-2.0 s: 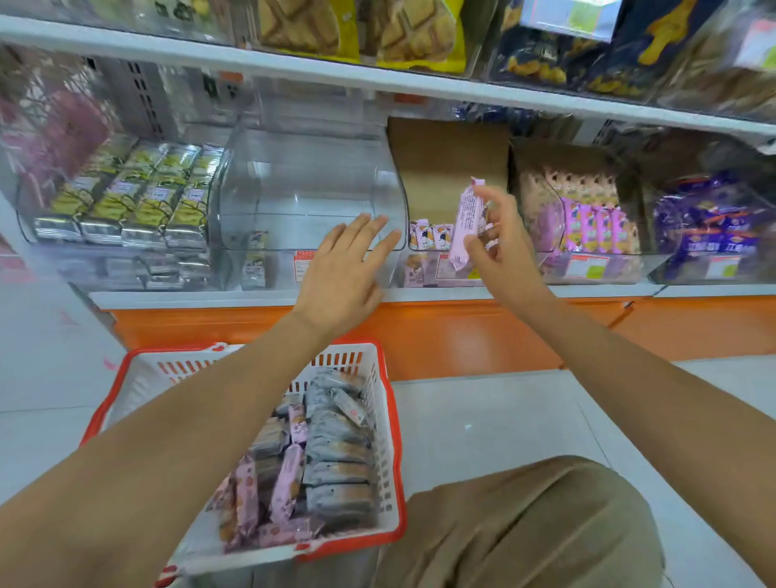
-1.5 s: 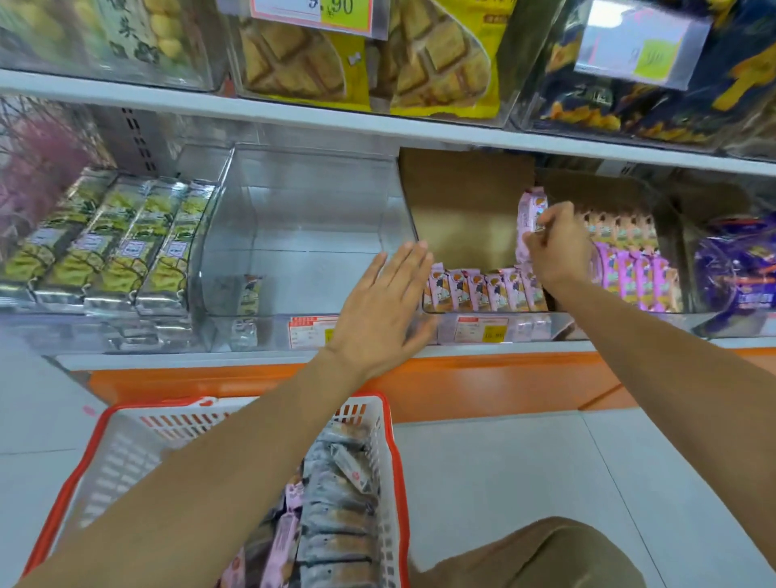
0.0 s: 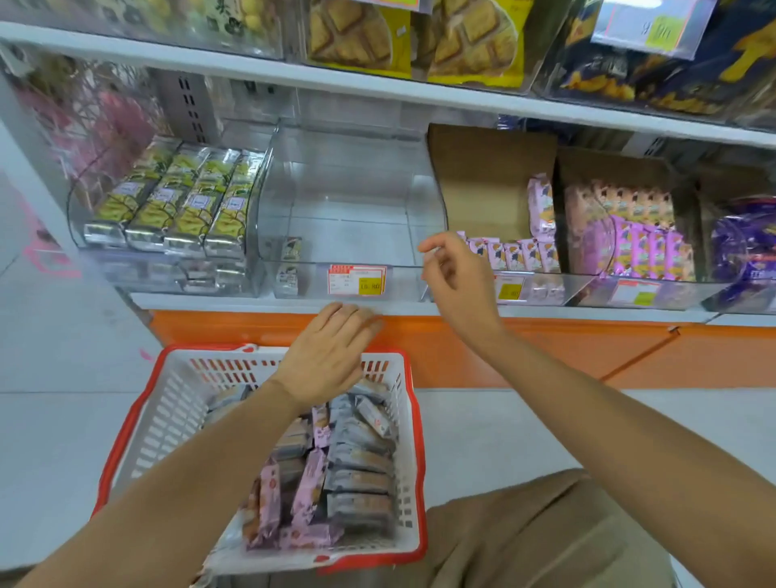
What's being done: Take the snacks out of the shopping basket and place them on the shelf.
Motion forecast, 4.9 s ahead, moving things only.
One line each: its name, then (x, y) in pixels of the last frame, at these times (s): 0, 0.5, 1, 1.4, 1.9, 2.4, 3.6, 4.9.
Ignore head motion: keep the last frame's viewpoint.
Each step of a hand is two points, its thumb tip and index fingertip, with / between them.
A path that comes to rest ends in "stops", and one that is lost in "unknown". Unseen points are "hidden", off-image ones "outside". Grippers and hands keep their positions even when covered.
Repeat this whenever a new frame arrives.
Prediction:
pink snack packet: (309, 487) (309, 487) (306, 483) (314, 433) (449, 324) (535, 208) (529, 198) (529, 198)
left hand: (357, 358)/(371, 323) (274, 383)/(270, 337) (268, 385)/(268, 340) (267, 372)/(279, 347) (387, 305)/(397, 274) (452, 269)/(456, 219) (404, 300)/(418, 258) (251, 390)/(259, 350)
right hand: (431, 253)/(420, 249) (328, 413)/(323, 400) (303, 484)/(305, 456) (318, 439)/(320, 416) (459, 342)/(463, 316) (543, 232)/(551, 210) (481, 223)/(474, 218) (317, 429)/(316, 404)

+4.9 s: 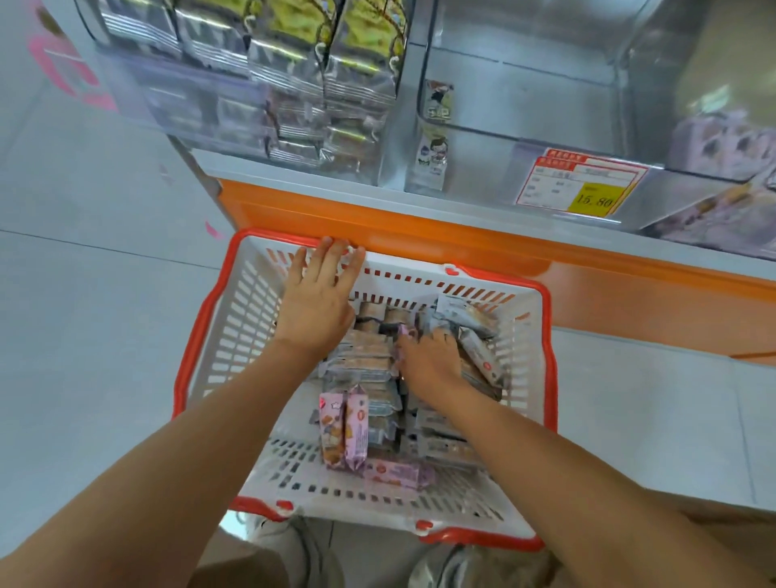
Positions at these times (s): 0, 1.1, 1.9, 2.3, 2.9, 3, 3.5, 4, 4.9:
pink snack packet: (406, 337) outside outside outside outside stops
pink snack packet: (356, 428) (356, 428) (356, 428) (356, 428) (356, 428) (356, 428) (357, 434) (381, 399) outside
left hand: (339, 305)/(351, 255) (624, 268)/(652, 212) (744, 194)/(746, 129) (747, 204)/(761, 130) (415, 300)/(438, 251) (375, 302)/(393, 246) (330, 299)/(335, 245) (341, 291)/(342, 232) (681, 253)/(710, 190)
right hand: (406, 357)/(406, 327) outside outside outside (551, 299)/(543, 282) (481, 335)/(471, 306) (356, 421)/(345, 389) (366, 403)/(381, 375) outside

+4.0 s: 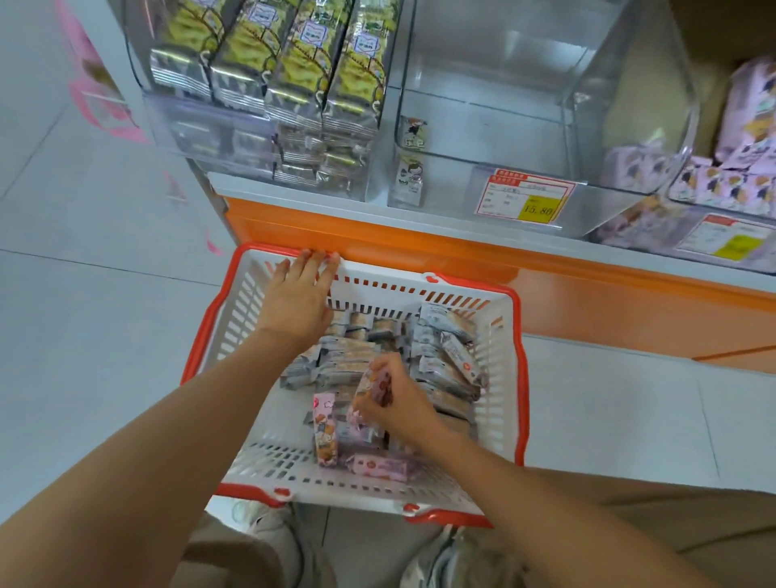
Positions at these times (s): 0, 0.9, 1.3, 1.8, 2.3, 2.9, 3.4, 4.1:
pink snack packet: (370, 395) outside outside (727, 107) (717, 113) stops
left hand: (332, 298)/(333, 246) (593, 245)/(613, 200) (628, 207)/(679, 142) (623, 211)/(668, 144) (627, 212)/(670, 146) (597, 240)/(631, 182) (397, 302)/(404, 265) (319, 304)/(325, 251)
right hand: (355, 397)/(369, 372) (738, 263)/outside (764, 139)/outside (718, 129)/(758, 96) (694, 142)/(724, 109) (746, 152)/(747, 121) (497, 298)/(488, 287) (321, 447)/(304, 419)

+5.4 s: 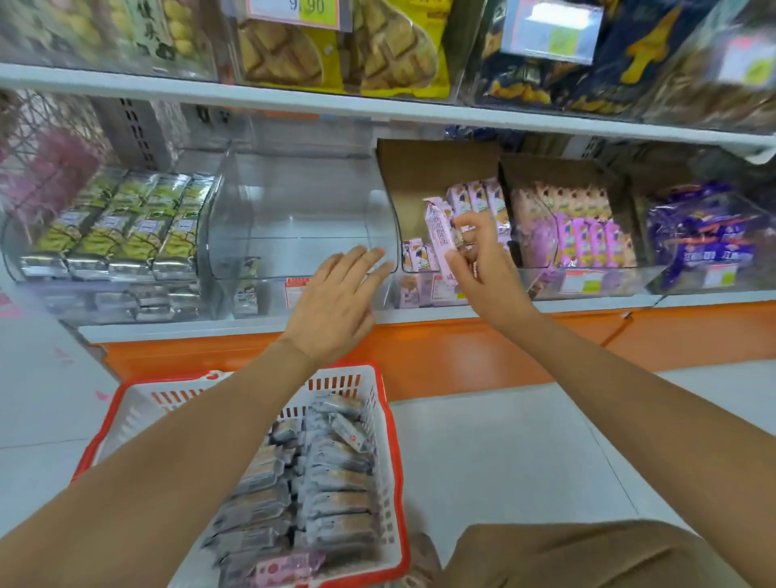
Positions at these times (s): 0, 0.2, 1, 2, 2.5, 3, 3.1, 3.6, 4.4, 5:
pink snack packet: (443, 240) (442, 226) (421, 228) (431, 234) stops
pink snack packet: (286, 567) (286, 567) (286, 567) (286, 567) (286, 567) (279, 553) (276, 525) (326, 393) (428, 246) (409, 222)
left hand: (365, 307)/(380, 272) (377, 296)/(396, 249) (384, 302)/(397, 250) (253, 400)/(266, 360) (228, 412)/(228, 365) (227, 415)/(230, 368) (229, 413)/(232, 368) (300, 378)/(303, 381) (363, 310)/(371, 268) (353, 307)/(369, 276)
right hand: (451, 251)/(455, 223) (449, 229)/(453, 210) (425, 235)/(429, 214) (305, 386)/(294, 371) (283, 538)/(272, 526) (279, 543)/(269, 536) (279, 515)/(272, 510) (339, 386)/(322, 384) (440, 259)/(437, 237) (408, 229)/(408, 216)

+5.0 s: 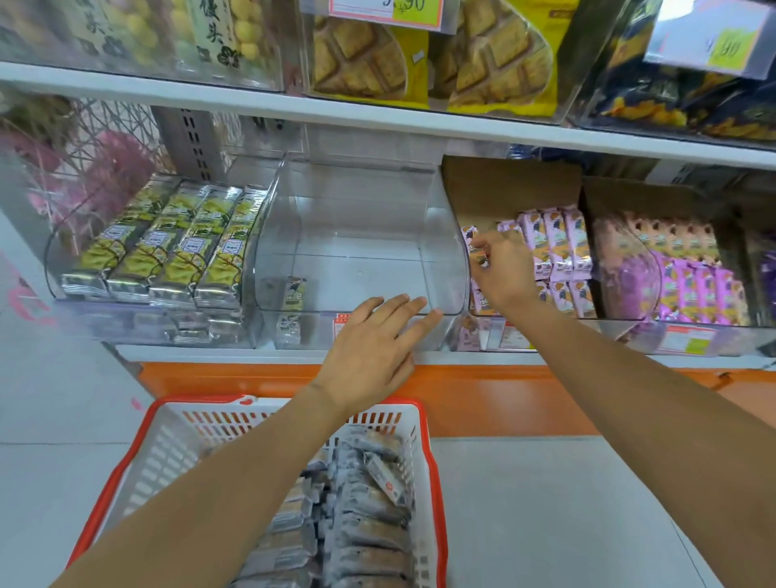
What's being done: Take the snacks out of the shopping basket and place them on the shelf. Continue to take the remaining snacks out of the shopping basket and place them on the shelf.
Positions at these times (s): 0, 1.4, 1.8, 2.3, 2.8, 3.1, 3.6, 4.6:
gray snack packet: (386, 479) (376, 472) (379, 473) (375, 446) (370, 415) (356, 419) (338, 360) (317, 297)
left hand: (408, 349)/(429, 312) (302, 443)/(309, 394) (287, 442)/(295, 393) (268, 440)/(286, 400) (330, 391)/(342, 375) (342, 435)/(353, 440) (340, 374)/(341, 383) (245, 341)/(252, 283)
right hand: (474, 258)/(474, 243) (375, 470)/(370, 445) (403, 496)/(382, 456) (369, 465)/(367, 433) (374, 437)/(369, 402) (379, 424)/(380, 388) (340, 409)/(343, 347) (318, 305)/(318, 295)

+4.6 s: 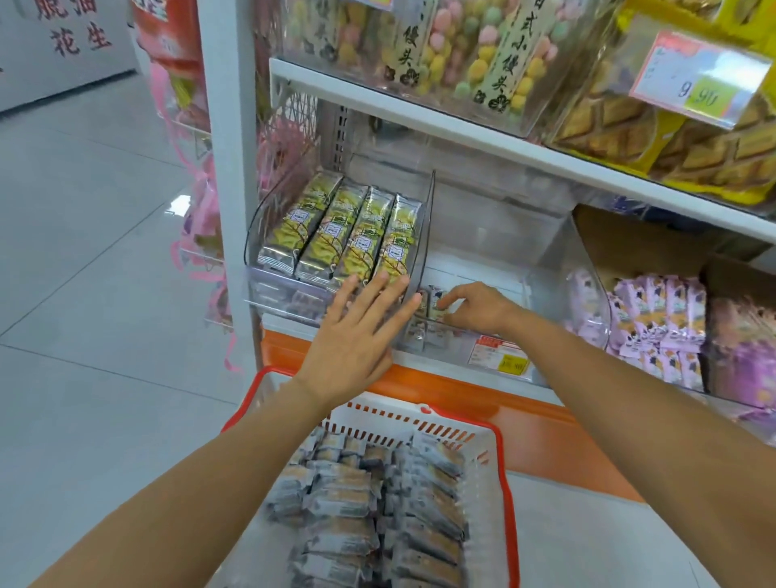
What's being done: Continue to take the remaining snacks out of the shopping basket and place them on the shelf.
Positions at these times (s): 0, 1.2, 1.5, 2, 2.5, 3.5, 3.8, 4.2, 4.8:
gray snack packet: (438, 453) (438, 453) (436, 454) (427, 467) (462, 454) (502, 428) (497, 390) (490, 281) (455, 322)
left hand: (387, 338)/(412, 289) (361, 441)/(379, 399) (361, 437)/(374, 386) (382, 441)/(394, 405) (460, 428)/(457, 425) (495, 427)/(504, 441) (491, 376)/(493, 395) (408, 328)/(420, 291) (400, 329)/(418, 284)
right hand: (440, 317)/(438, 307) (439, 456)/(432, 443) (433, 501)/(430, 482) (428, 477)/(424, 452) (480, 457)/(471, 443) (515, 422)/(519, 399) (505, 404)/(509, 362) (487, 284)/(493, 264) (452, 315)/(454, 314)

